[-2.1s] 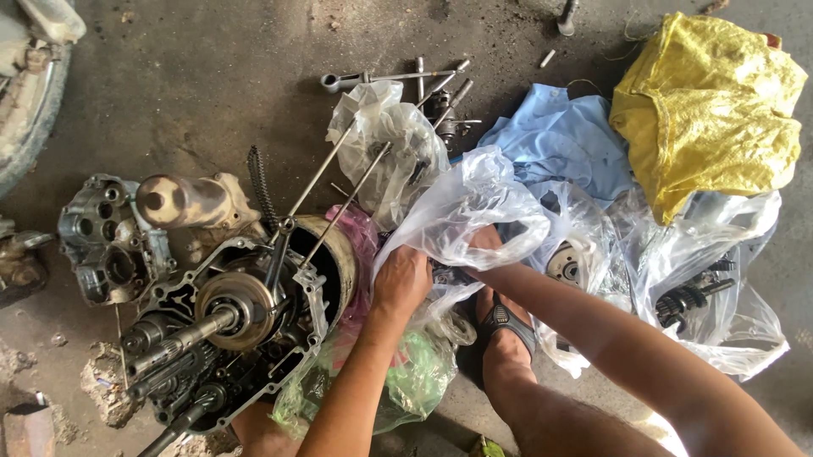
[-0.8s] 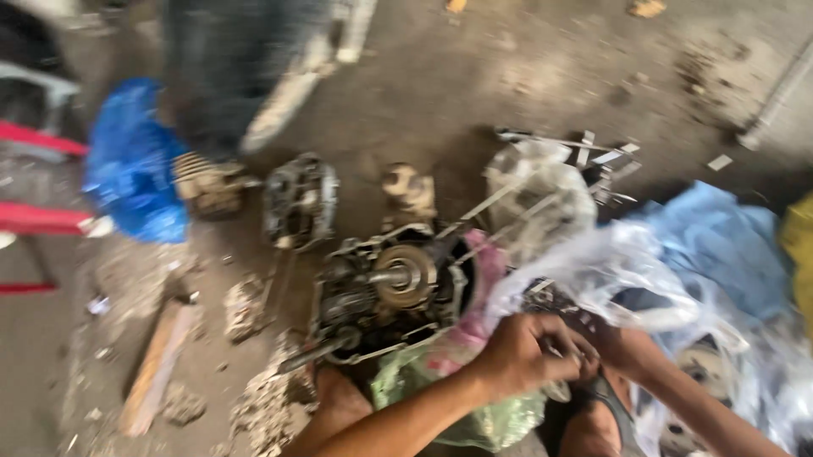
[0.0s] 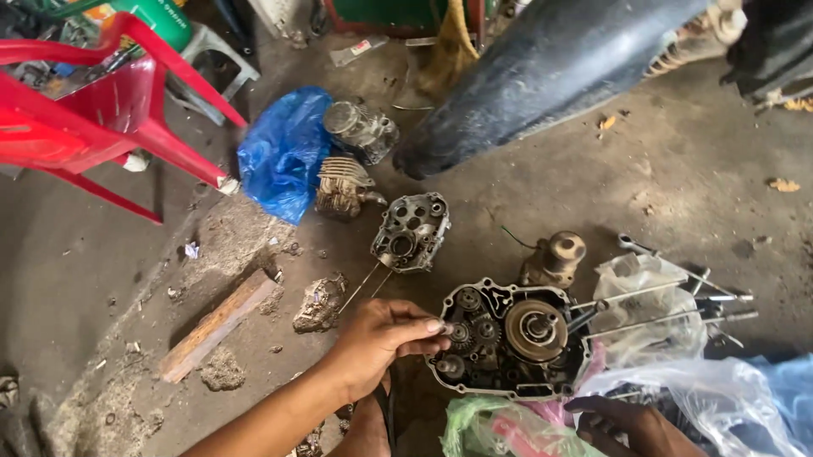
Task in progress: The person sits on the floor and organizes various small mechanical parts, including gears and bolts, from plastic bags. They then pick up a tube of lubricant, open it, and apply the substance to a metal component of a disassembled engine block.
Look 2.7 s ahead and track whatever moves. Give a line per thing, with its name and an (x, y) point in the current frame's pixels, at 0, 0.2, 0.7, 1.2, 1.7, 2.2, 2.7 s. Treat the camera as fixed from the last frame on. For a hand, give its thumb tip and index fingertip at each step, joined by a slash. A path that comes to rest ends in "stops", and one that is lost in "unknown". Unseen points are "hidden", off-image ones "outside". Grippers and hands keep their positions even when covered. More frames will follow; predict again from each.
small silver washer: (446, 329) (446, 335) (447, 359) stops
left hand: (432, 322)/(437, 324) (435, 341)/(439, 334) (440, 379)/(444, 345) (447, 353)/(445, 355) (445, 357)/(445, 355) (438, 390)/(451, 347) (447, 375)/(450, 352)

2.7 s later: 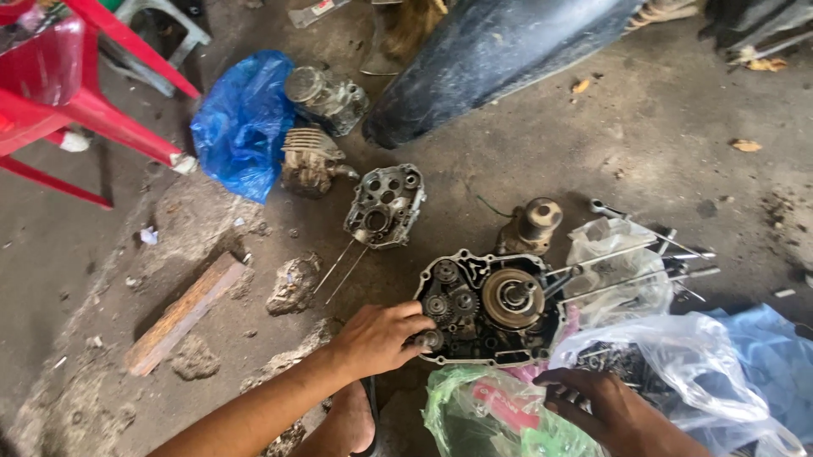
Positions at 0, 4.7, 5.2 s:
dark steel gear: hidden (620, 351) (648, 350)
right hand: (556, 411)/(553, 374) (614, 350)/(614, 354) (679, 353)/(647, 342)

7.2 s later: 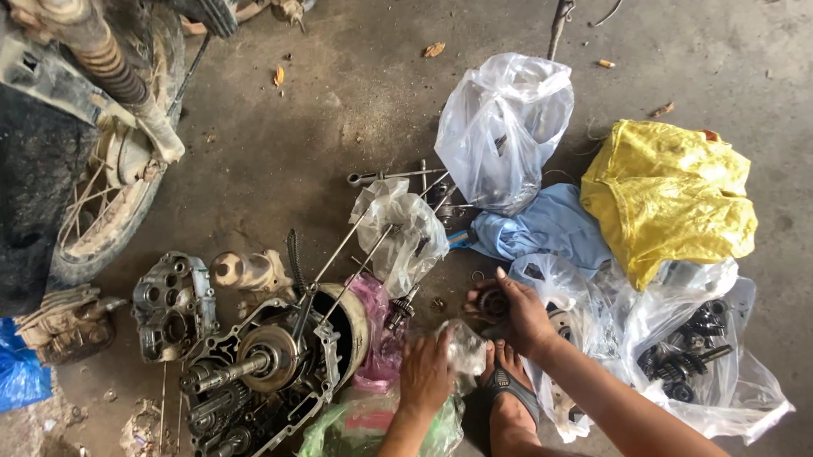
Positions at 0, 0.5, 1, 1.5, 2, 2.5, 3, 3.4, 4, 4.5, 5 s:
dark steel gear: (492, 302) (501, 327) hidden hidden hidden hidden hidden hidden hidden hidden hidden
crumpled clear plastic bag: (460, 350) (432, 330) (458, 335) (466, 395) (460, 411) stops
green plastic bag: (379, 428) (379, 428) (379, 428) (374, 432) (373, 439) (413, 406) stops
pink plastic bag: (377, 333) (377, 333) (377, 333) (377, 333) (377, 333) (377, 333) (377, 333) (377, 333) (373, 343) (378, 349) (378, 349)
left hand: (456, 364)/(445, 327) (412, 323)/(429, 320) (460, 371)/(452, 333) (452, 388)/(446, 360) (400, 385)/(403, 364) (375, 406)/(370, 388) (403, 400)/(403, 383) (399, 327)/(400, 302) (394, 414)/(392, 401) (401, 272)/(399, 260) (396, 233)/(385, 214)
right hand: (501, 271)/(481, 285) (481, 300)/(465, 287) (511, 328)/(495, 310) (460, 439)/(452, 424) (446, 365)/(431, 353) (410, 344)/(402, 318) (438, 291)/(429, 298) (473, 301)/(470, 317) (404, 371)/(381, 361) (436, 272)/(426, 249) (438, 271)/(430, 250)

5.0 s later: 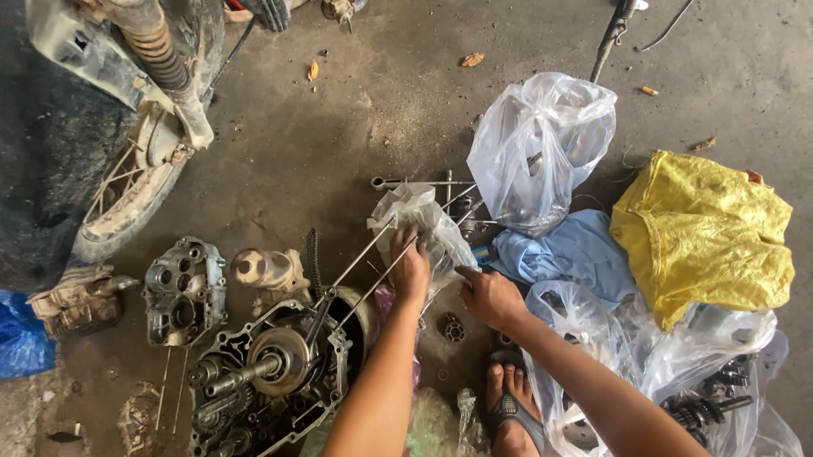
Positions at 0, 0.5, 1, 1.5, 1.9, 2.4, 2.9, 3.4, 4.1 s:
small whitish plastic bag: (426, 237) (422, 246) (418, 245) (420, 246) (421, 243) (420, 242) (423, 244) (422, 244) (434, 259)
dark steel gear: hidden hidden (475, 320) (475, 320) (475, 320) (475, 320) (481, 332) (485, 327) (490, 273)
left hand: (423, 244)/(415, 224) (409, 241)/(409, 230) (417, 246)/(411, 234) (411, 238)/(408, 233) (397, 246)/(398, 239) (394, 233)/(398, 236) (413, 235)/(414, 241) (379, 225)/(380, 221) (452, 283)/(447, 279)
right hand: (464, 290)/(457, 267) (462, 297)/(463, 292) (459, 296)/(457, 291) (459, 295)/(458, 291) (461, 294)/(459, 290) (462, 295)/(459, 292) (473, 304)/(465, 314) (489, 295)/(471, 313) (492, 257)/(473, 254)

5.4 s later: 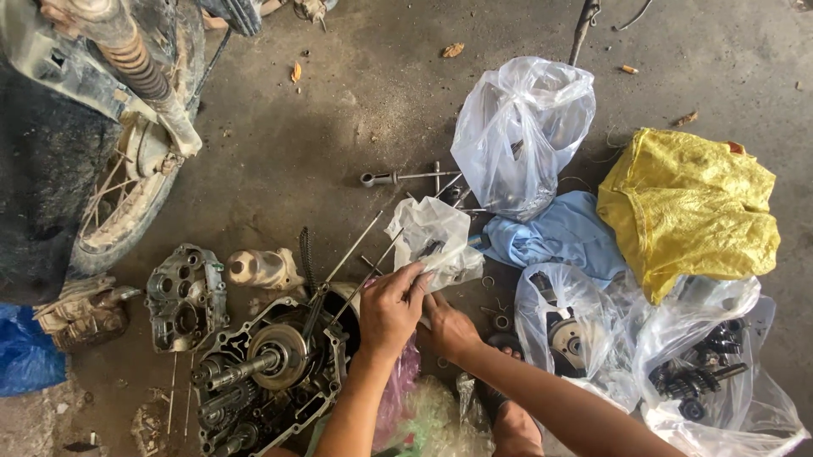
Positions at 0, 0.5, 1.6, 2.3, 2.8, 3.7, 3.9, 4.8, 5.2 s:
small whitish plastic bag: (434, 244) (434, 244) (442, 278) (445, 278) (442, 281) (423, 276) (432, 258) (432, 265) (433, 266)
short shaft with gear: (426, 311) (427, 318) (452, 284) hidden hidden hidden hidden hidden hidden
dark cylindrical metal part: (452, 196) (452, 196) (452, 196) (470, 209) (488, 233) (440, 257) hidden hidden hidden
left hand: (427, 274)/(421, 265) (425, 276)/(417, 267) (448, 324)/(435, 321) (433, 328)/(421, 319) (431, 333)/(432, 322) (415, 302)/(415, 297) (400, 289)/(399, 277) (404, 303)/(397, 294) (404, 302)/(398, 292)
right hand: (416, 328)/(421, 301) (432, 330)/(434, 307) (445, 295)/(462, 266) (480, 223)/(474, 203) (492, 226)/(498, 227) (440, 259)/(444, 256) (494, 284)/(500, 284) (494, 314)/(489, 309) (456, 346)/(452, 328)

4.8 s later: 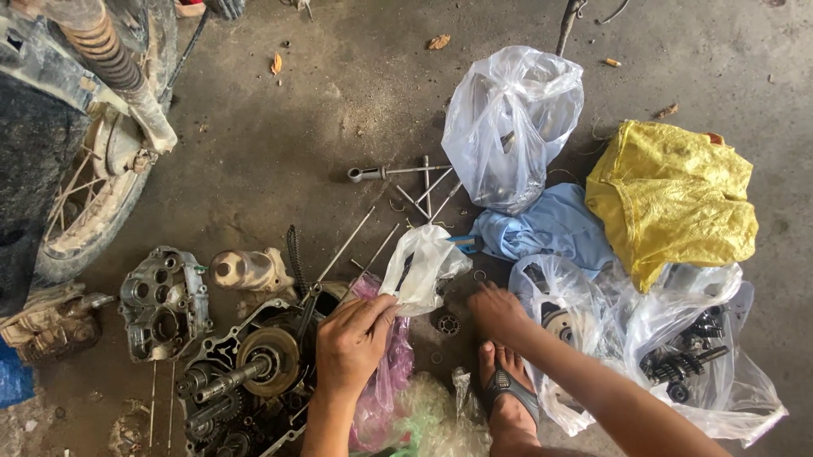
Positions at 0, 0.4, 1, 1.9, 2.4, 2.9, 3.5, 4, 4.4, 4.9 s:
round perforated metal part: (447, 324) (448, 327) (449, 284) hidden hidden hidden hidden hidden hidden hidden
thin metal washer: (436, 357) (436, 357) (436, 357) (436, 357) (435, 353) (431, 333) (442, 334) (453, 336) (438, 288) hidden
right hand: (483, 313)/(478, 307) (446, 346)/(442, 328) (451, 278)/(449, 271) (444, 285)/(447, 282) (438, 365)/(435, 350) (447, 332)/(438, 324) (452, 334)/(444, 323) (459, 341)/(434, 316) (459, 288)/(448, 272) (498, 323)/(496, 318)

